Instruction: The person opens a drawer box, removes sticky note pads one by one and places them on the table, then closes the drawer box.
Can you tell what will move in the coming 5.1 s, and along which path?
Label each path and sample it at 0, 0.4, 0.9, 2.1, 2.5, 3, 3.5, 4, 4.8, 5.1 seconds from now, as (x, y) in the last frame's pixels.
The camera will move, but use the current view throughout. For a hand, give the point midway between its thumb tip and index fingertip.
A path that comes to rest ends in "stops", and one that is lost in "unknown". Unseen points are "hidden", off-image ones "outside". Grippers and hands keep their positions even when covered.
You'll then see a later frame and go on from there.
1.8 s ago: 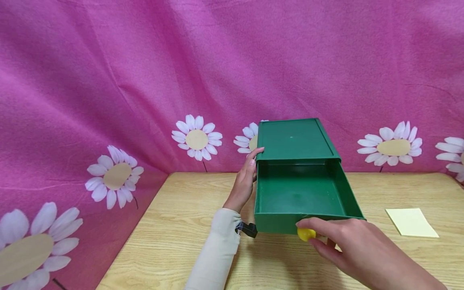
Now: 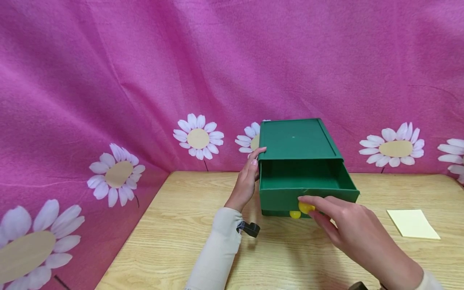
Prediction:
green plastic drawer with yellow knob: (307, 190) (306, 186) (305, 183) (303, 178) (302, 176) (301, 174) stops
right hand: (304, 206) (301, 201) (302, 198) (300, 188) (298, 183) (296, 177) stops

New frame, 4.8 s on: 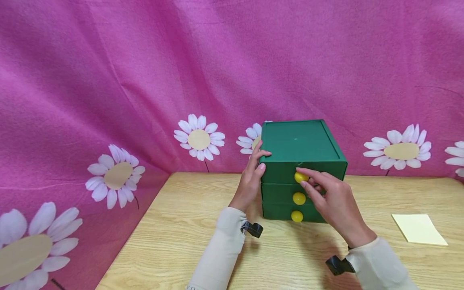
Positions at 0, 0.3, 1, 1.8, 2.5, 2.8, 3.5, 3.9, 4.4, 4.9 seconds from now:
right hand: (299, 177) (300, 177) (313, 181) (304, 194) (297, 199) (296, 199) (295, 199) (296, 201) (296, 202) (297, 205)

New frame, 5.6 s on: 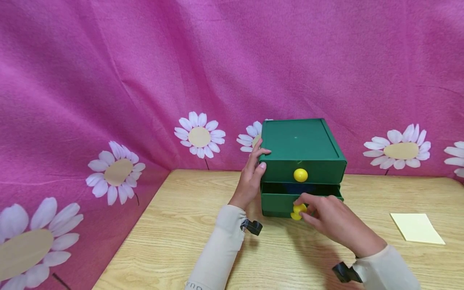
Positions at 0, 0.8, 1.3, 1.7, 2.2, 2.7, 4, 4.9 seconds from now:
green plastic drawer with yellow knob: (301, 199) (301, 203) (302, 205) (302, 207) (303, 209) (302, 211) (304, 215) (305, 219)
right hand: (296, 211) (296, 216) (296, 220) (297, 222) (298, 226) (298, 229) (299, 239) (302, 247)

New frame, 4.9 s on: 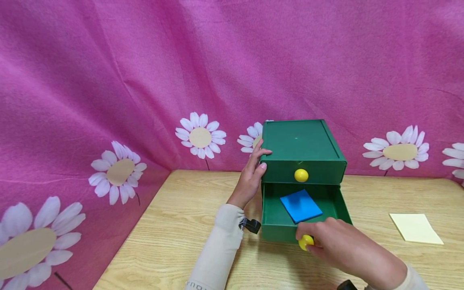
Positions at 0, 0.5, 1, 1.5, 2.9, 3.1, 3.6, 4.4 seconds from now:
right hand: (303, 246) (302, 249) (302, 252) (301, 247) (302, 207) (302, 210) (300, 211) (298, 212)

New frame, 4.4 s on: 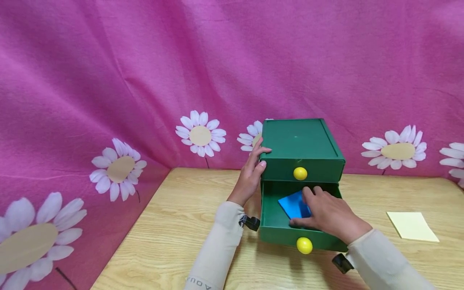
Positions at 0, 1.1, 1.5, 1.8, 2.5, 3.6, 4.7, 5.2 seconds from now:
blue sticky note pad: (298, 206) (296, 205) (296, 203) (296, 200) (305, 200) (344, 204) (371, 202) (379, 202)
right hand: (297, 210) (299, 206) (300, 204) (301, 202) (311, 204) (349, 210) (373, 209) (380, 208)

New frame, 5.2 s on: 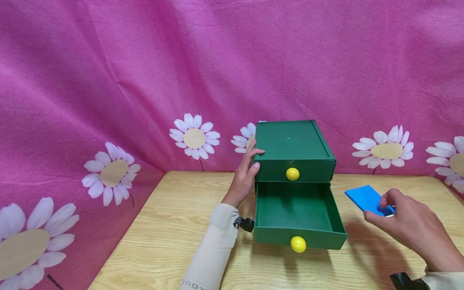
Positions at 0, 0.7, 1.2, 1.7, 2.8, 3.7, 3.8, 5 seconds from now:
blue sticky note pad: (368, 201) (370, 205) (364, 213) (365, 217) (362, 219) stops
right hand: (370, 207) (372, 208) (365, 215) (367, 219) (359, 225) (359, 231) (360, 230) (358, 216)

